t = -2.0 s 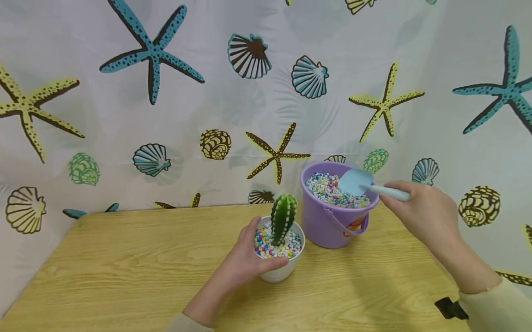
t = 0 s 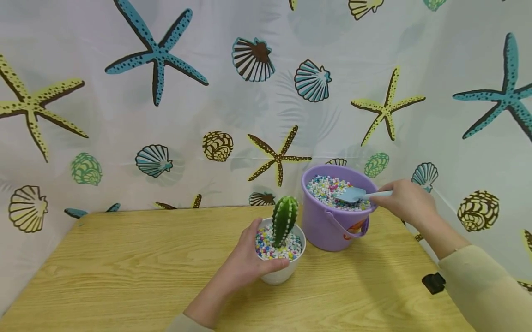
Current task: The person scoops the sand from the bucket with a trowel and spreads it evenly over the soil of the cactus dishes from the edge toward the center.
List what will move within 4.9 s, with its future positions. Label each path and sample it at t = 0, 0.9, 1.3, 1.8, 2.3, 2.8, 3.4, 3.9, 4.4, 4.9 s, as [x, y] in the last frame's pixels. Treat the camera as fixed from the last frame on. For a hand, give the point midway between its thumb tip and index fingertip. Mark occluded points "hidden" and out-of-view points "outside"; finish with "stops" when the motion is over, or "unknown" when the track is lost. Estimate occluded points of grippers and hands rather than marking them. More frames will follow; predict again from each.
light blue plastic trowel: [363, 196] [356, 194] [349, 191] [348, 190] [349, 190] [349, 187] [353, 191] [356, 194] [357, 195] [358, 199]
right hand: [347, 194] [342, 193] [332, 191] [330, 189] [331, 188] [336, 188] [340, 192] [342, 195] [343, 196] [344, 200]

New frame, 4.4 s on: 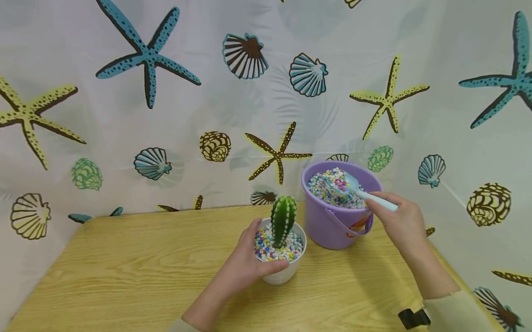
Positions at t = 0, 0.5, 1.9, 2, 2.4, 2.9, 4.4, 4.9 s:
light blue plastic trowel: [358, 192] [359, 196] [341, 214] [340, 216] [334, 223] [328, 232] [317, 235] [318, 235]
right hand: [343, 193] [345, 197] [333, 216] [333, 218] [329, 223] [322, 229] [311, 233] [311, 232]

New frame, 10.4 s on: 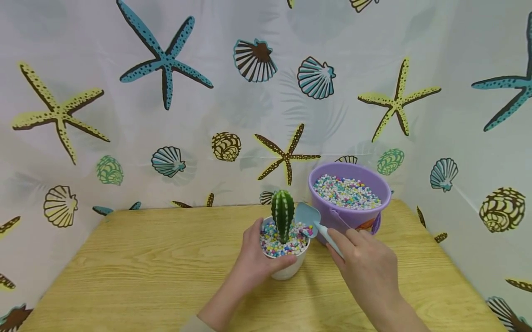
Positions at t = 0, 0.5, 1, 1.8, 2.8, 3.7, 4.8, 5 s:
light blue plastic trowel: [318, 228] [316, 227] [315, 226] [313, 226] [331, 211] [364, 192] [375, 198] [374, 200]
right hand: [308, 231] [307, 231] [306, 230] [306, 229] [323, 217] [353, 191] stops

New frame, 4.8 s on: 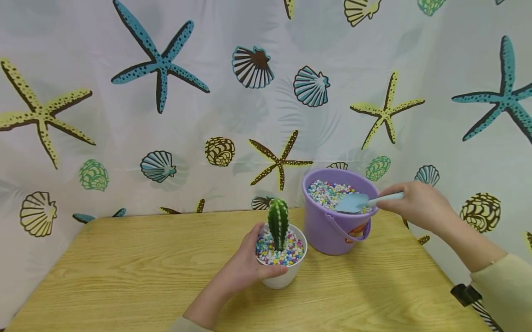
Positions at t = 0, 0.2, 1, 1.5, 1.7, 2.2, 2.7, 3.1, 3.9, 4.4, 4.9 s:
light blue plastic trowel: [367, 202] [365, 204] [355, 203] [353, 203] [351, 202] [343, 199] [342, 196] [340, 196] [344, 192] [347, 189] [354, 192]
right hand: [352, 198] [349, 199] [339, 198] [336, 198] [335, 199] [325, 197] [324, 193] [322, 193] [327, 191] [332, 189] [339, 192]

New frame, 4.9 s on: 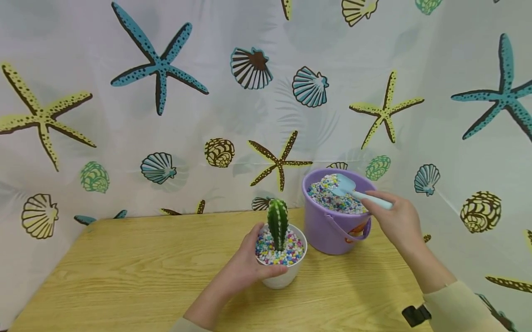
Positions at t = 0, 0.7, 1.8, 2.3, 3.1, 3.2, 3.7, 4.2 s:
light blue plastic trowel: [353, 192] [353, 198] [359, 202] [351, 211] [340, 230] [338, 232] [330, 242] [325, 246]
right hand: [339, 192] [338, 197] [345, 201] [341, 211] [333, 229] [332, 231] [323, 241] [319, 243]

